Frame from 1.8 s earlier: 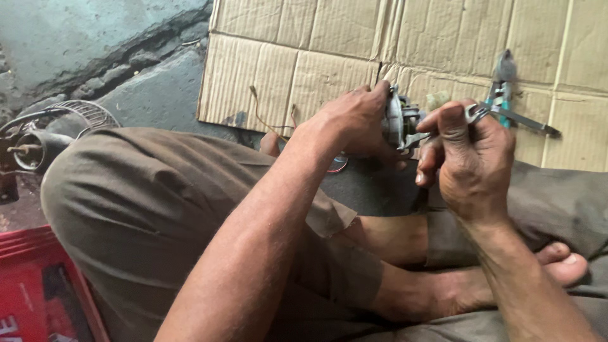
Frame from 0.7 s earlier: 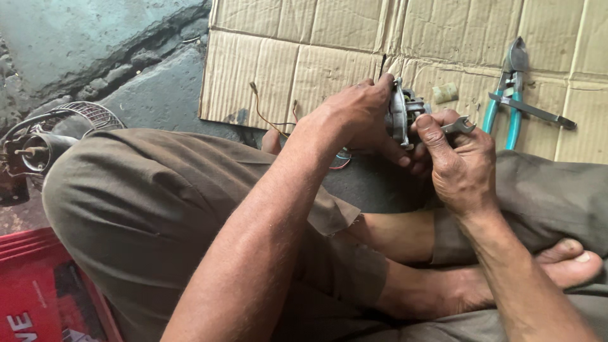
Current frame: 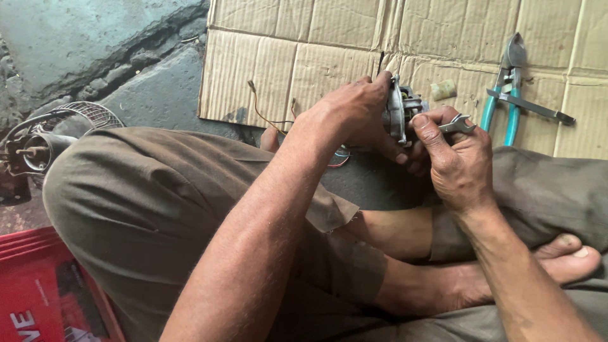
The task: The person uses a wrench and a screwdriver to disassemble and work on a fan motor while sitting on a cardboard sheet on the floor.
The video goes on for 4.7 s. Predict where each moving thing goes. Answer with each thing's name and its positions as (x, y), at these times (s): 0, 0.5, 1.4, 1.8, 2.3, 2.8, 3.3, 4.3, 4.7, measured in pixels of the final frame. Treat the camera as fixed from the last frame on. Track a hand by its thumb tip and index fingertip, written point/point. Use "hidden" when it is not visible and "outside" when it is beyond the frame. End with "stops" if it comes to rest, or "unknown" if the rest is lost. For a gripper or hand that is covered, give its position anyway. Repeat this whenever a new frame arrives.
right hand: (418, 121)/(412, 130) (421, 120)/(412, 130) (422, 119)/(413, 128) (420, 118)/(412, 127) (420, 117)/(413, 127) (424, 122)/(414, 128) (437, 119)/(419, 128) (450, 113)/(430, 130) (442, 114)/(424, 124)

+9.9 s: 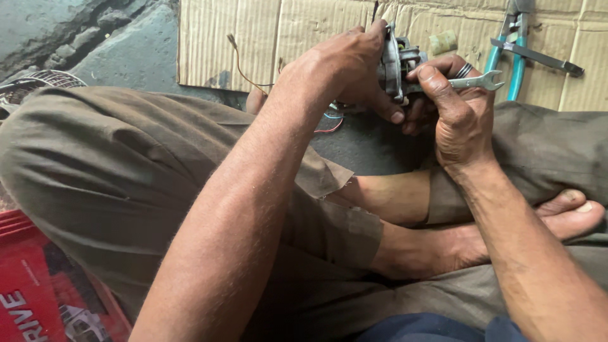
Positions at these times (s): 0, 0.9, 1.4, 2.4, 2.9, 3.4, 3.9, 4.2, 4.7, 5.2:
silver open-ended wrench: (453, 84) (453, 82) (455, 79) (452, 79) (453, 75) (454, 75) (453, 76) (453, 77) (453, 77) (449, 68)
left hand: (393, 124)/(373, 46) (394, 117)/(378, 44) (394, 116)/(376, 63) (393, 117)/(373, 70) (394, 114)/(375, 69) (395, 114)/(372, 71) (394, 115)/(376, 70) (392, 114)/(376, 72) (393, 118)/(375, 69) (385, 129)/(368, 38)
right hand: (428, 73)/(420, 80) (429, 71)/(422, 76) (430, 68)/(422, 81) (427, 70)/(422, 74) (429, 64)/(423, 75) (429, 65)/(421, 76) (428, 65)/(422, 76) (419, 65)/(431, 73) (428, 69)/(434, 87) (434, 65)/(427, 70)

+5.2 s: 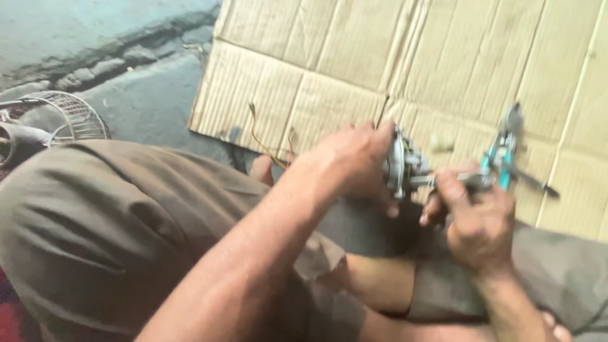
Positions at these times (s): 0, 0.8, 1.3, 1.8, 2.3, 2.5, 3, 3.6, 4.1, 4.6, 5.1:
small metal fan motor with wires: (397, 165) (409, 166) (410, 171) (411, 173) (411, 175) (411, 173) (410, 176) (411, 172) (411, 175) (410, 181) (406, 175)
silver open-ended wrench: (453, 181) (447, 155) (470, 196) (435, 227) (426, 231) (434, 222) (432, 227) (425, 230) (454, 209) (425, 242) (434, 207)
left hand: (388, 213)/(386, 130) (403, 218)/(393, 135) (405, 223)/(395, 138) (396, 221)/(391, 141) (399, 222)/(392, 143) (400, 221)/(393, 141) (396, 223)/(393, 142) (397, 224)/(393, 144) (397, 227)/(395, 143) (398, 220)/(393, 152) (393, 210)/(388, 156)
right hand: (441, 176)/(433, 175) (448, 147)/(430, 158) (479, 188)/(457, 193) (435, 224)/(423, 217) (418, 224)/(410, 222) (426, 224)/(415, 222) (429, 223)/(417, 233) (417, 228)/(411, 231) (453, 157)/(443, 192) (411, 241)/(410, 242) (416, 217)/(414, 203)

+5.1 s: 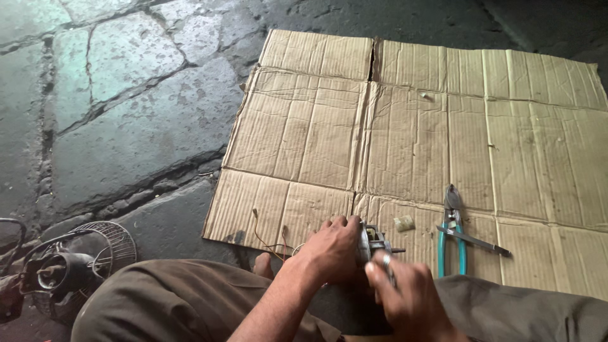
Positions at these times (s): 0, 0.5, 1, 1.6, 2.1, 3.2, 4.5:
small metal fan motor with wires: (367, 244) (369, 251) (368, 253) (368, 251) (363, 267) (357, 233) (368, 234)
silver open-ended wrench: (386, 267) (392, 275) (384, 306) (405, 273) (393, 312) (427, 249) (388, 224)
left hand: (361, 275)/(352, 231) (371, 291)/(356, 232) (363, 288)/(354, 232) (370, 294)/(357, 232) (356, 305)/(363, 226) (352, 275)/(352, 203) (362, 247)/(347, 212)
right hand: (374, 277)/(370, 265) (384, 262)/(379, 277) (372, 305)/(373, 305) (404, 259)/(392, 277) (388, 311)/(385, 297) (435, 253)/(422, 243) (384, 233)/(382, 229)

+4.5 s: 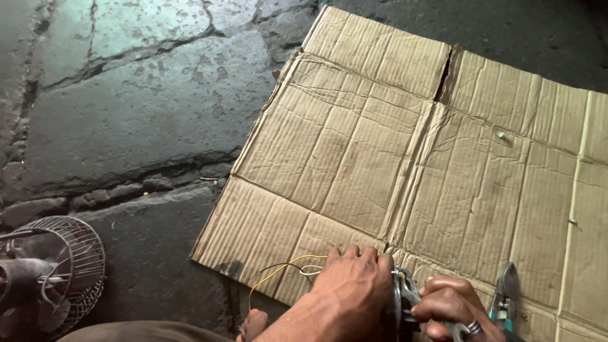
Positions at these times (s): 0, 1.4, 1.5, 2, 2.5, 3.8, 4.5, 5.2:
small metal fan motor with wires: (398, 306) (398, 307) (398, 307) (396, 296) (391, 301) (405, 335) (394, 298) (390, 292)
silver open-ended wrench: (433, 314) (416, 278) (413, 270) (407, 238) (515, 295) (467, 336) outside (438, 326)
left hand: (388, 321)/(378, 267) (376, 341)/(375, 268) outside/(374, 269) (376, 341)/(370, 267) outside/(367, 260) outside/(388, 281) (382, 341)/(373, 251) (392, 338)/(373, 263)
right hand: (429, 330)/(422, 311) (415, 266)/(406, 275) (414, 260)/(404, 271) (401, 221)/(395, 247) (539, 278)/(510, 284) (470, 340)/(456, 322) outside/(435, 331) (435, 327)/(422, 305)

